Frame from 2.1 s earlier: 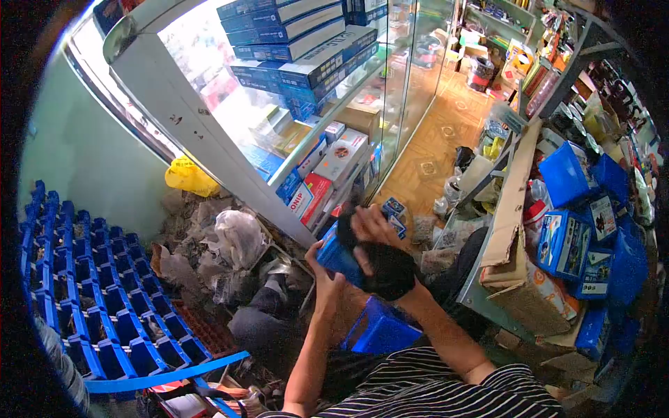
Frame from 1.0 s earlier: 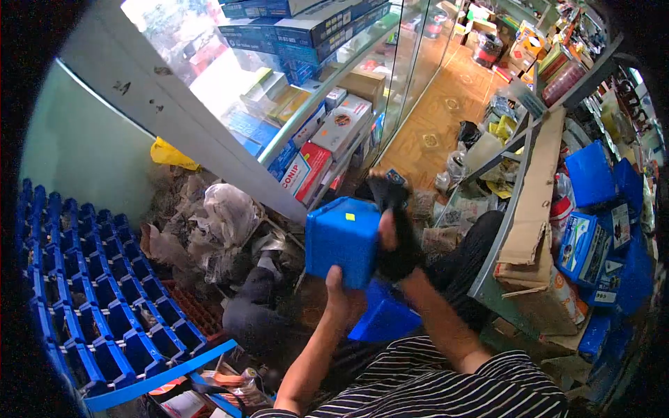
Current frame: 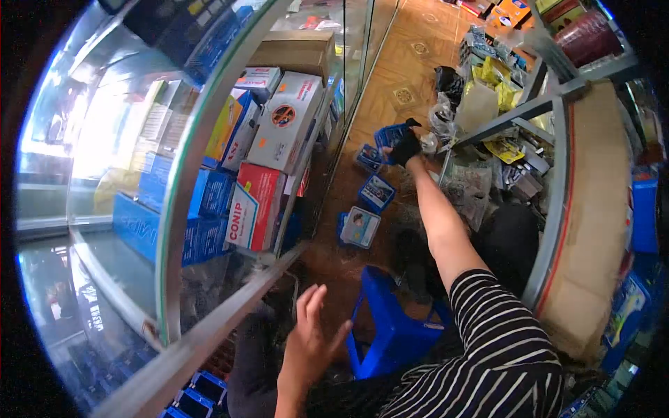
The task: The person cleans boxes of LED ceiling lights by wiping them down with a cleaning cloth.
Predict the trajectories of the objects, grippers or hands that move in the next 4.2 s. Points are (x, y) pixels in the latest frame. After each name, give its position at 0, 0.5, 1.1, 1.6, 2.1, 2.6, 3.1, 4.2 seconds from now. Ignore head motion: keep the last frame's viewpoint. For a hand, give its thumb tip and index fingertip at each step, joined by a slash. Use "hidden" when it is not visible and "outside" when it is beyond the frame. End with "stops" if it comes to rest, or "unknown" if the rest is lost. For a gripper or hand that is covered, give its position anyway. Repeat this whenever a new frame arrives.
small blue box: (391, 140) (364, 150) (376, 164) stops
black cleaning cloth: (406, 145) (376, 149) (393, 191) (427, 322) (425, 313) (421, 311) (632, 344) (522, 364)
left hand: (349, 325)/(322, 285) (347, 321)/(330, 286) (364, 366)/(354, 339) unknown
right hand: (379, 150)/(392, 133) (366, 150)/(371, 131) (405, 165)/(375, 163) (435, 301)/(391, 305) (436, 291)/(401, 295) (432, 291)/(398, 292) unknown

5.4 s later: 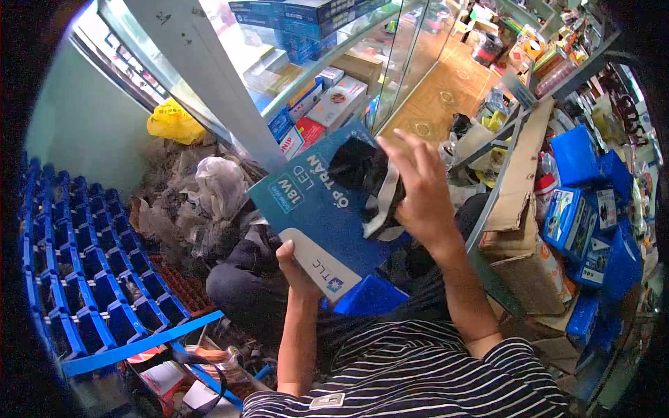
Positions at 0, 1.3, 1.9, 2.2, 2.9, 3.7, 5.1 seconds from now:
black cleaning cloth: (371, 183) (457, 206) (418, 245) (427, 223) (411, 194) (321, 200) (367, 159)
blue TLC LED ceiling light box: (324, 209) (334, 211) (326, 212) (329, 212) (339, 218) (365, 233) (338, 229)
left hand: (290, 239)/(310, 221) (288, 240)/(306, 227) (291, 236)/(310, 227) (292, 237)/(308, 230) (304, 239)/(326, 230) (316, 257)/(325, 241) (330, 262)/(338, 235)
right hand: (401, 180)/(387, 136) (509, 155)/(425, 147) (431, 256)/(415, 176) (431, 208)/(402, 164) (363, 177)/(370, 142) (278, 212)/(275, 186) (331, 156)/(332, 121)

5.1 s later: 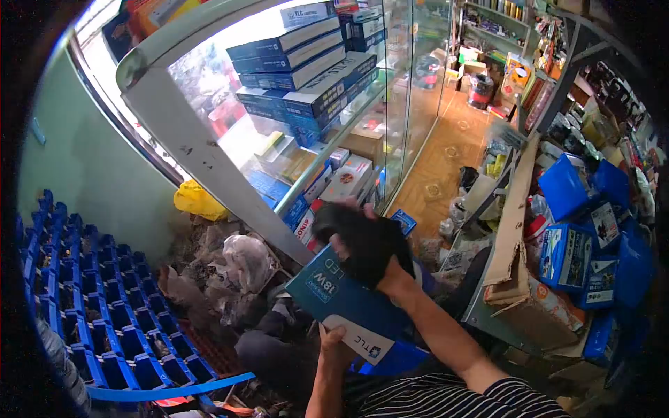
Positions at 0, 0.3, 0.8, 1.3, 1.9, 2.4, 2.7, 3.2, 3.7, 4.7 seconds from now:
black cleaning cloth: (366, 242) (376, 310) (369, 285) (367, 270) (381, 261) (411, 303) (386, 310) (381, 307) (404, 281) (405, 311)
blue TLC LED ceiling light box: (350, 301) (348, 279) (325, 296) (333, 306) (331, 295) (342, 307) (350, 320) (353, 323) (360, 321) (333, 312)
left hand: (343, 329)/(351, 306) (345, 322)/(351, 322) (304, 326)/(326, 303) (302, 323)/(323, 306) (301, 327)/(319, 320) (325, 321)/(307, 278) (353, 322)/(345, 304) (358, 337)/(349, 312) (348, 336)/(342, 317) (290, 317)/(299, 311)
right hand: (336, 243)/(334, 213) (354, 319)/(348, 300) (349, 300)/(332, 279) (338, 271)/(328, 240) (358, 251)/(356, 225) (381, 320)/(370, 279) (349, 302)/(346, 275) (348, 283)/(348, 277) (386, 260)/(381, 259) (379, 300)/(370, 270)

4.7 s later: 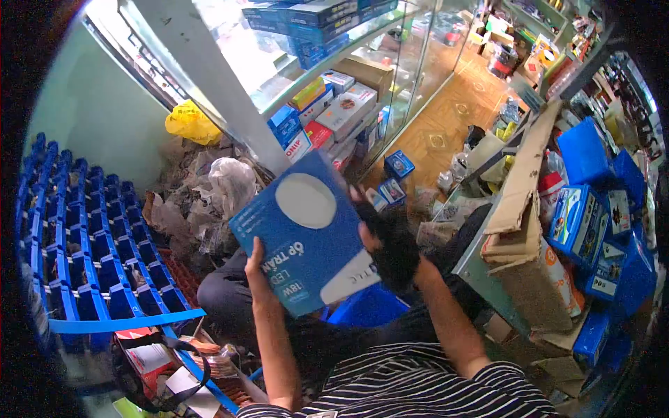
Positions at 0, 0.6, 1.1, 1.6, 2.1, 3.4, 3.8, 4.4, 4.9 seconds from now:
black cleaning cloth: (392, 246) (406, 270) (406, 260) (405, 230) (397, 236) (332, 230) (342, 225) (362, 215) (405, 212)
blue TLC LED ceiling light box: (308, 235) (317, 241) (323, 223) (331, 253) (312, 232) (316, 244) (317, 247) (313, 251) (322, 221)
left hand: (260, 237)/(272, 232) (271, 242)/(283, 240) (275, 233)/(294, 229) (284, 249)/(284, 238) (279, 262)/(255, 242) (336, 246)/(318, 231) (329, 249)/(310, 236) (323, 259)/(304, 246) (301, 245)/(265, 222)
right hand: (363, 228)/(357, 189) (371, 229)/(364, 214) (364, 259)/(367, 238) (355, 226)/(358, 206) (371, 216)/(374, 207) (297, 213)/(289, 200) (302, 200)/(316, 203) (337, 202)/(338, 181) (393, 157)/(376, 169)

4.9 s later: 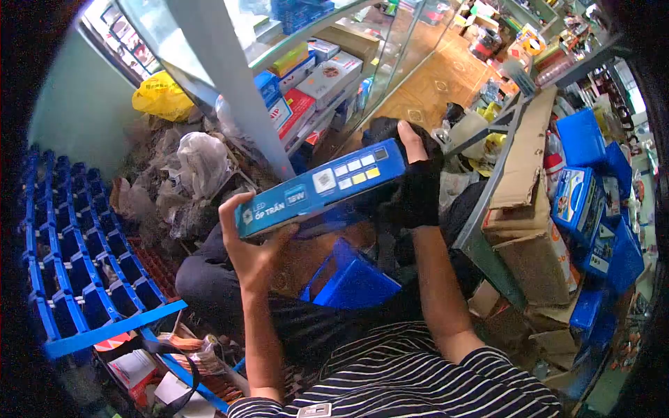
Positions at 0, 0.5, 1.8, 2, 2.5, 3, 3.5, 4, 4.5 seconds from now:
black cleaning cloth: (416, 183) (382, 211) (311, 270) (336, 201) (367, 226) (334, 201) (341, 221) (368, 216) (365, 215)
blue TLC LED ceiling light box: (322, 193) (331, 228) (318, 226) (318, 236) (298, 225) (354, 215) (336, 207) (331, 224) (327, 221)
left hand: (295, 223)/(251, 197) (331, 244)/(317, 226) (253, 213)/(267, 204) (250, 218)/(273, 203) (226, 221)/(246, 198) (295, 210)/(276, 189) (306, 211)/(276, 193) (327, 237)/(302, 212) (317, 237)/(300, 211)
right hand: (405, 122)/(383, 135) (353, 174)/(353, 181) (274, 291)/(254, 256) (309, 191)/(303, 162) (354, 217)/(359, 189) (306, 202)/(313, 158) (312, 213)/(325, 177) (363, 185)/(350, 191) (336, 207)/(342, 208)

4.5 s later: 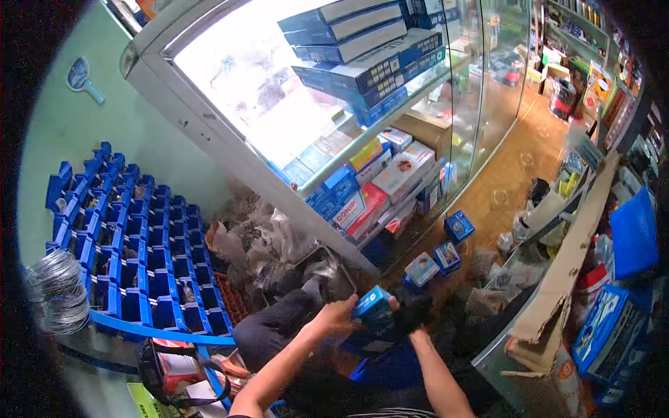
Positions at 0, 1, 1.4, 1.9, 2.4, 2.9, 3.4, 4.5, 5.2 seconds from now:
black cleaning cloth: (410, 313) (445, 313) (451, 314) (442, 319) (439, 317) (428, 319) (416, 344) (402, 292) (295, 338)
blue TLC LED ceiling light box: (374, 313) (383, 285) (388, 298) (388, 298) (388, 298) (388, 298) hidden hidden hidden
blue TLC LED ceiling light box: hidden hidden hidden (354, 4) (342, 7) (381, 41) (388, 292) (331, 322) (317, 319)
left hand: (363, 325)/(356, 300) (385, 300)/(372, 290) (380, 271)/(374, 265) (364, 29)/(349, 10) (339, 26)/(328, 4) (389, 107)/(380, 69) (379, 342)/(383, 321) (275, 313)/(297, 285) (272, 324)/(285, 292)
right hand: (383, 304)/(392, 304) (455, 299)/(444, 293) (446, 287)/(440, 285) (436, 295)/(435, 293) (425, 297)/(425, 295) (418, 305)/(411, 296) (423, 307)/(408, 296) (359, 287)/(368, 267) (275, 341)/(269, 314)

